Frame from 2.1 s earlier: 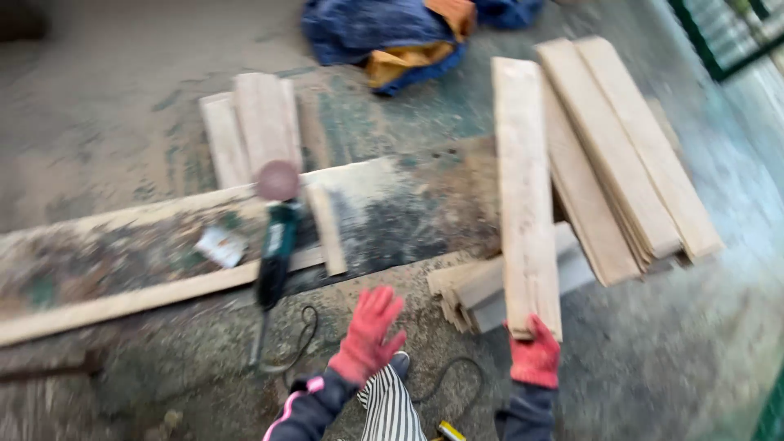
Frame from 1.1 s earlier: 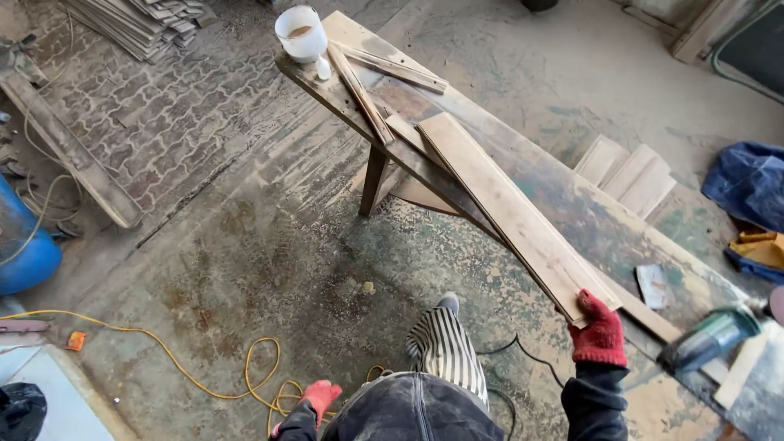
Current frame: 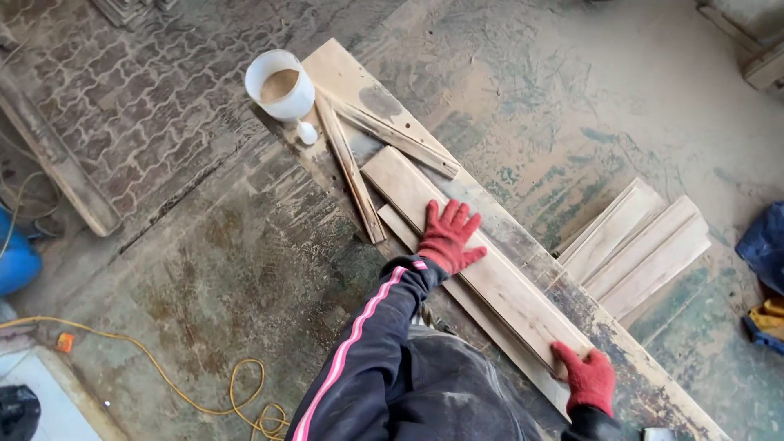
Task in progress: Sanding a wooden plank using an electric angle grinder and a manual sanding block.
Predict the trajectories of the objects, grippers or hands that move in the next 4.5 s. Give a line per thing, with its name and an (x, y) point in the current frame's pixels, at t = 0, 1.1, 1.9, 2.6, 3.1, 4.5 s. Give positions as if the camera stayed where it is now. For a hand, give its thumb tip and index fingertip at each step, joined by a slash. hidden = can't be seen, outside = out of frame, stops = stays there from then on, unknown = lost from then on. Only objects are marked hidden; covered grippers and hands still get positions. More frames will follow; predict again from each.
wide pale wooden plank: (475, 260) (487, 244) (470, 225) stops
green electric angle grinder: hidden outside outside (426, 269) (490, 312) (459, 246)
left hand: (484, 254)/(479, 216) (494, 264)/(490, 222) outside (461, 351)/(479, 326) (517, 372)/(528, 347) (477, 309)/(477, 297)
right hand: (560, 345)/(577, 367) outside outside (442, 314)/(513, 316) (502, 335)/(578, 345) (419, 295)/(448, 309)

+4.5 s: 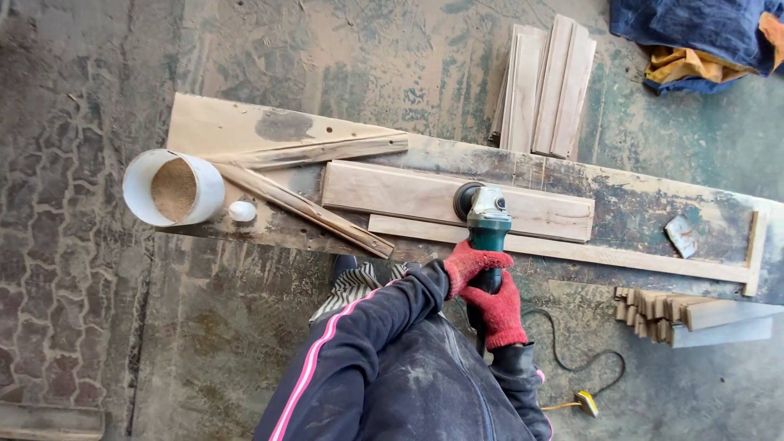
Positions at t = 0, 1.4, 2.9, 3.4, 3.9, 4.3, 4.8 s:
green electric angle grinder: (488, 239) (423, 225) (484, 225) (407, 212) (416, 213) (369, 209) (411, 208)
left hand: (510, 261)/(494, 246) (449, 238)/(437, 232) (509, 241)/(493, 233) (435, 220)/(422, 221) (440, 223)/(427, 221) (391, 212)/(378, 216) (436, 215)/(422, 215)
right hand: (457, 288)/(483, 276) (405, 284)/(431, 263) (458, 278)/(483, 264) (398, 273)/(422, 245) (399, 274)/(424, 249) (361, 273)/(387, 226) (395, 271)/(421, 239)

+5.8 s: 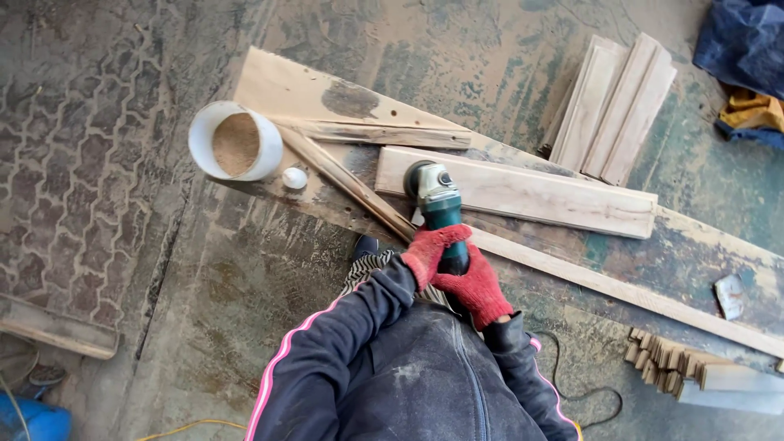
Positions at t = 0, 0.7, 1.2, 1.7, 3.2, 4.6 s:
wide pale wooden plank: (516, 192) (516, 192) (516, 192) (516, 192) (516, 192) (491, 211)
green electric angle grinder: (442, 216) (408, 208) (410, 208) (424, 214) (467, 212) (460, 242)
left hand: (470, 230)/(453, 225) (436, 217)/(421, 215) (440, 213)/(424, 213) (450, 224)/(433, 220) (491, 233)/(475, 223) (486, 252)/(479, 237)
right hand: (422, 280)/(449, 254) (395, 274)/(421, 243) (397, 271)/(424, 242) (413, 278)/(438, 252) (437, 274)/(465, 252) (589, 246)/(618, 253)

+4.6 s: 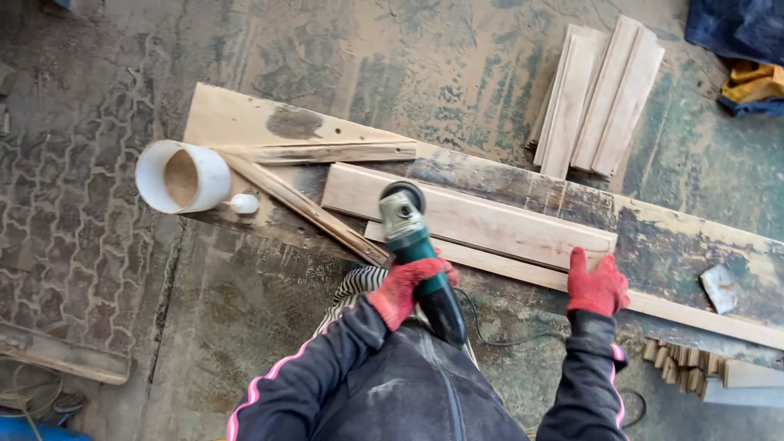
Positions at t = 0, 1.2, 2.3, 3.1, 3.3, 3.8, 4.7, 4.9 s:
wide pale wooden plank: (468, 220) (446, 217) stops
green electric angle grinder: (418, 257) (477, 257) (435, 240) (382, 212) (395, 214) (506, 247) (426, 246) (395, 235)
left hand: (442, 266)/(439, 250) (498, 287)/(486, 267) (457, 265)/(448, 250) (408, 229)/(400, 219) (419, 230)/(409, 220) (528, 271)/(512, 250) (446, 271)/(438, 250) (414, 256)/(408, 237)
right hand: (572, 252)/(607, 258) (436, 300)/(469, 285) (396, 287)/(430, 270) (351, 263)/(386, 240) (371, 271)/(401, 245) (470, 297)/(498, 280) (392, 295)/(424, 276) (364, 286)/(396, 265)

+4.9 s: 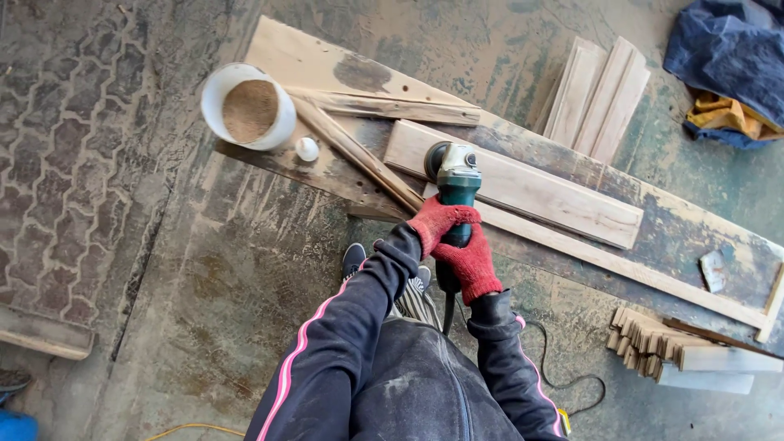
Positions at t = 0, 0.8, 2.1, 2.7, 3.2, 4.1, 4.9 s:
wide pale wooden plank: (513, 185) (513, 185) (513, 185) (513, 185) (521, 169) (485, 182) (501, 179)
green electric angle grinder: (456, 198) (514, 220) (455, 178) (452, 176) (441, 202) (521, 243) (536, 224)
left hand: (478, 218)/(463, 203) (531, 240)/(516, 221) (482, 197)/(463, 186) (478, 198)/(462, 184) (471, 220)/(457, 195) (547, 268)/(532, 246) (561, 251)/(537, 231)
right hand: (427, 247)/(453, 229) (477, 256)/(501, 247) (431, 223)/(449, 195) (426, 221)/(442, 196) (545, 173)/(564, 157) (601, 229)/(605, 244) (509, 277)/(526, 266)

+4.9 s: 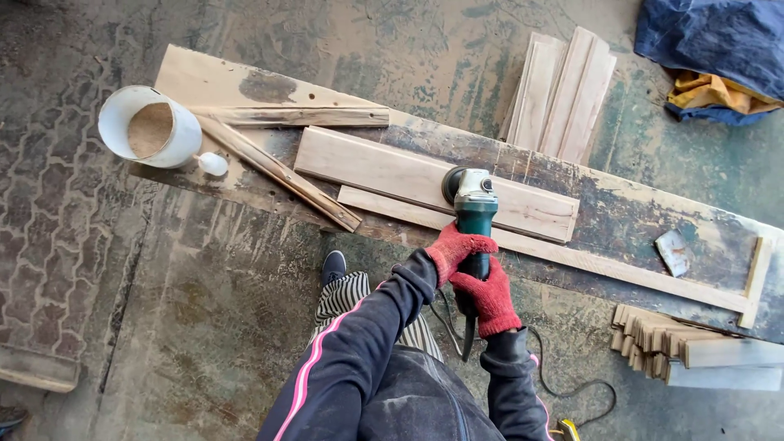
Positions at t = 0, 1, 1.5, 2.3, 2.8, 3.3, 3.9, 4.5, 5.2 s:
green electric angle grinder: (474, 224) (454, 216) (451, 212) (431, 202) (378, 188) (441, 194) (446, 206) (449, 214) (456, 213)
left hand: (500, 250)/(482, 231) (476, 237)/(461, 222) (475, 228)/(460, 218) (452, 214)/(439, 206) (403, 197)/(390, 193) (461, 207)/(447, 198) (471, 222)/(455, 211) (469, 231)/(454, 219) (476, 230)/(462, 216)
right hand: (447, 280)/(469, 268) (422, 265)/(443, 257) (417, 262)/(440, 252) (394, 253)/(418, 245) (353, 243)/(377, 228) (407, 246)/(431, 237) (414, 258)/(438, 245) (415, 266)/(439, 254) (419, 265)/(444, 252)

